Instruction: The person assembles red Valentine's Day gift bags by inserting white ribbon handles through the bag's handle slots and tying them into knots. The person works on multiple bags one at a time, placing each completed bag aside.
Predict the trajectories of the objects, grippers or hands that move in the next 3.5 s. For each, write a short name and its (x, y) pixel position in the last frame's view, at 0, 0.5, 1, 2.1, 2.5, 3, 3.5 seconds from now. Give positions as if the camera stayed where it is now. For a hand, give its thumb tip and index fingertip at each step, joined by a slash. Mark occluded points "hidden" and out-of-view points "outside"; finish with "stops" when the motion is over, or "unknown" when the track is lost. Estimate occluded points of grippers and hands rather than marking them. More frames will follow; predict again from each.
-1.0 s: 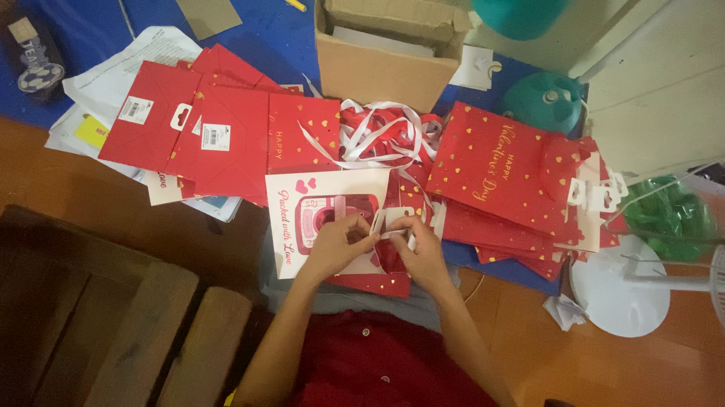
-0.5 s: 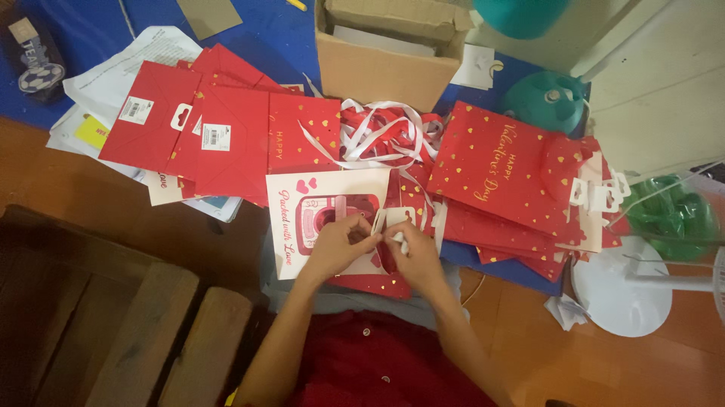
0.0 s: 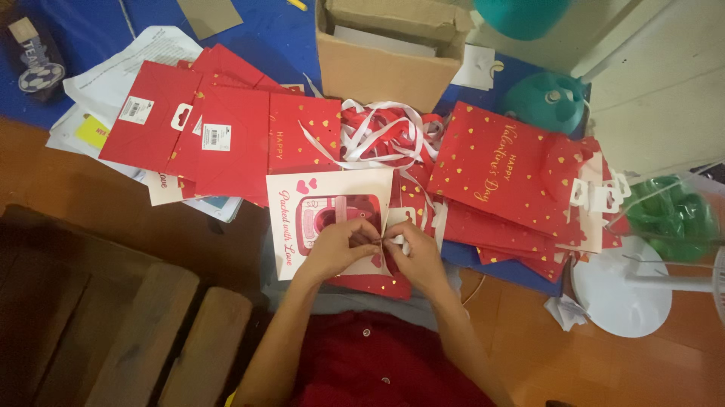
white ribbon: (398, 240) (401, 240) (403, 241) (406, 244) (407, 242) (439, 196) (415, 170)
left hand: (377, 250)/(374, 241) (380, 247)/(378, 240) (378, 244)/(377, 242) (392, 248)/(379, 239) (384, 243)/(376, 236) (378, 240)/(370, 231) (377, 241)/(369, 233)
right hand: (386, 243)/(390, 234) (390, 242)/(395, 235) (392, 242)/(399, 239) (394, 244)/(399, 239) (396, 241)/(397, 238) (442, 160)/(444, 157) (421, 178)/(423, 162)

